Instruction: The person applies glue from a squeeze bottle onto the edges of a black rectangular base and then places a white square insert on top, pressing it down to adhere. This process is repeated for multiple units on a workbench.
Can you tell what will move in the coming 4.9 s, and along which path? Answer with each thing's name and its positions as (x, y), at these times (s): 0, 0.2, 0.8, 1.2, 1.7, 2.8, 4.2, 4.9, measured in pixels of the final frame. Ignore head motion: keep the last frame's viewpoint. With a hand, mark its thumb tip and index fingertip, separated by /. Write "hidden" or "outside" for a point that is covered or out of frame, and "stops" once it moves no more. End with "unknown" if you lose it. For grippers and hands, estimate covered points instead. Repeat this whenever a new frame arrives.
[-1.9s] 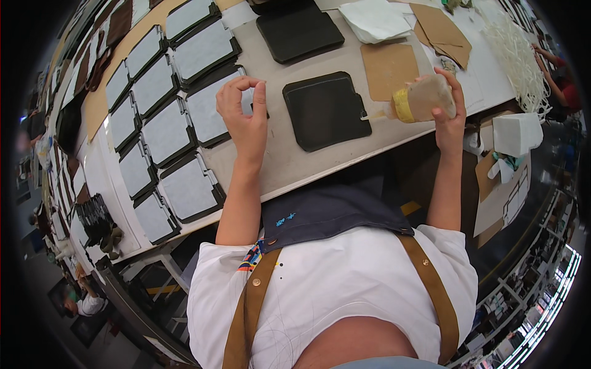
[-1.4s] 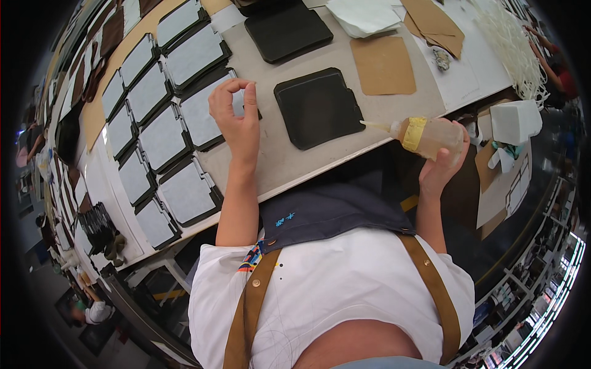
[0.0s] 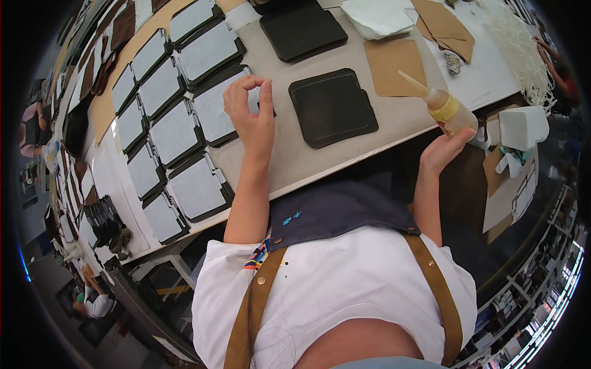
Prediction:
white square insert: hidden hidden (371, 10) (368, 13) (497, 13) (326, 67) (331, 106) (331, 107)
left hand: (268, 83)/(264, 85) (271, 86)/(266, 88) (288, 86)/(282, 85) (376, 50)/(373, 36) (380, 37)/(373, 25) (309, 57)/(326, 53) (314, 122)/(306, 102) (315, 123)/(305, 103)
right hand: (471, 133)/(464, 113) (460, 113)/(475, 112) (370, 30)/(375, 30) (379, 19)/(382, 23) (508, 19)/(506, 17) (365, 98)/(377, 62) (353, 95)/(363, 95) (357, 96)/(360, 83)

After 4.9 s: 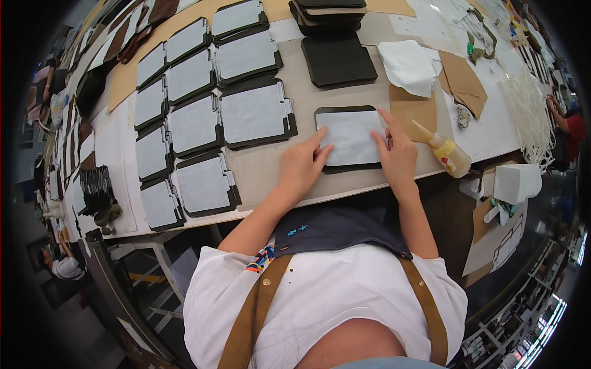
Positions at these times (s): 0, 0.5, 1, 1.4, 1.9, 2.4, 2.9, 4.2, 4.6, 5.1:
black rectangular base: (350, 139) (350, 139) (350, 139) (350, 139) (350, 139) (350, 139) (349, 139) (219, 159) (205, 180) (205, 185)
white square insert: (350, 138) (348, 138) (347, 138) (348, 138) (348, 138) (348, 138) (349, 139) (218, 159) (205, 181) (204, 185)
left hand: (330, 149)/(325, 129) (329, 150)/(324, 128) (329, 151)/(323, 128) (331, 146)/(326, 116) (340, 184)/(339, 140) (315, 170)/(310, 137) (307, 167)/(314, 145) (205, 152)/(202, 160) (186, 174)/(188, 174) (199, 148)/(196, 144)
right hand: (373, 132)/(379, 121) (374, 134)/(374, 123) (373, 134)/(375, 122) (369, 135)/(380, 107) (356, 179)/(373, 133) (348, 171)/(350, 161) (338, 173)/(343, 170) (359, 166)/(360, 159) (388, 147)/(389, 141) (464, 159)/(466, 152)

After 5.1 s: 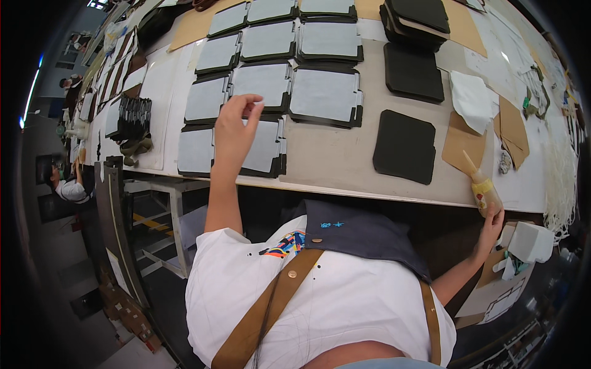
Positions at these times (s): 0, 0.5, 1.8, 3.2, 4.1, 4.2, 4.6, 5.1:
glue squeeze bottle with yellow band: (485, 194) (491, 187) (462, 170) (437, 122) (430, 156) (452, 155) (484, 147) (481, 144)
left hand: (263, 107)/(260, 103) (379, 145)/(371, 143) (373, 137)/(368, 136) (372, 134)/(366, 134) (371, 132)/(364, 132) stops
right hand: (495, 203)/(497, 199) (504, 203)/(506, 189) (461, 175)/(486, 174) (445, 129)/(464, 103) (448, 165)/(451, 125) (482, 165)/(469, 128) (500, 153)/(504, 137) (490, 149)/(502, 131)

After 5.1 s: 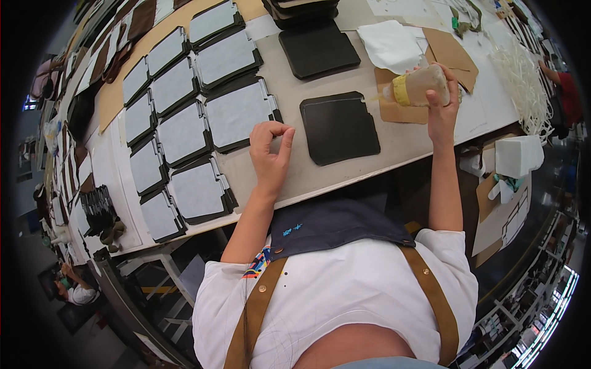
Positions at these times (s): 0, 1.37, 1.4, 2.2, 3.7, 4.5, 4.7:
glue squeeze bottle with yellow band: (416, 88) (422, 116) (422, 116) (434, 169) (433, 149) (444, 134) (444, 134)
white square insert: hidden hidden hidden hidden hidden (366, 54) (320, 111)
left hand: (293, 131)/(286, 134) (291, 131)/(286, 134) (291, 131)/(286, 134) (283, 128)/(281, 129) (283, 128)/(280, 128) (301, 125)/(308, 114) (288, 108)/(313, 99)
right hand: (427, 89)/(435, 64) (433, 126)/(439, 88) (432, 126)/(438, 87) (447, 180)/(457, 160) (449, 173)/(447, 146) (362, 78)/(354, 51) (319, 146)/(307, 116)

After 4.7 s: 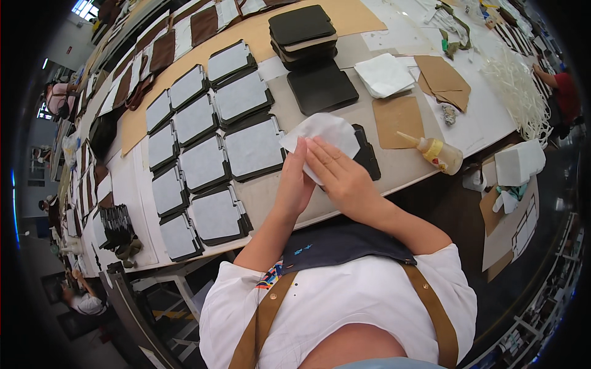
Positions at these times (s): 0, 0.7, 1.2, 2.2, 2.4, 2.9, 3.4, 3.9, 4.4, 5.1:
white square insert: (323, 143) (349, 173) (342, 156) stops
left hand: (296, 142)/(317, 133) (329, 178)/(315, 149) (319, 167)/(317, 148) (320, 167)/(316, 150) (320, 167)/(316, 150) (319, 167)/(315, 151) (316, 171)/(312, 151) (328, 172)/(325, 147) (327, 172)/(320, 146) (338, 200)/(337, 165)
right hand: (324, 173)/(311, 148) (373, 166)/(371, 164) (363, 147)/(367, 148) (363, 149)/(367, 138) (363, 150)/(363, 134) (363, 151)/(361, 141) (366, 150)/(366, 138) (356, 153)/(347, 140) (376, 154)/(369, 139) (349, 208)/(356, 162)

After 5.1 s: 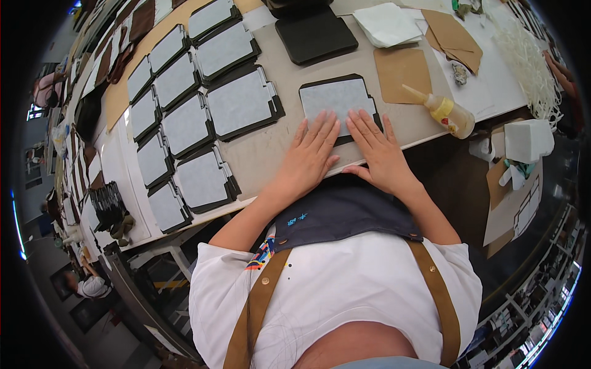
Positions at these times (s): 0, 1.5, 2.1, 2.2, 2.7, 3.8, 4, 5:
glue squeeze bottle with yellow band: (450, 115) (450, 115) (450, 115) (450, 115) (450, 115) (429, 98) (415, 99) (413, 101)
black rectangular base: (338, 111) (328, 110) (147, 74) (146, 72) (138, 78) stops
white square insert: (337, 109) (326, 110) (146, 75) (145, 72) (137, 78) stops
left hand: (335, 159)/(334, 120) (304, 114)/(298, 108) (131, 81)/(133, 81) (129, 80)/(131, 80) (138, 72)/(132, 73) (288, 82)/(282, 89) stops
right hand: (347, 167)/(356, 117) (339, 85)/(337, 75) (380, 118)/(382, 107) (382, 119)/(383, 107) (388, 119)/(391, 104) (439, 106)/(457, 90) (421, 107)/(442, 88) (416, 108)/(440, 91)

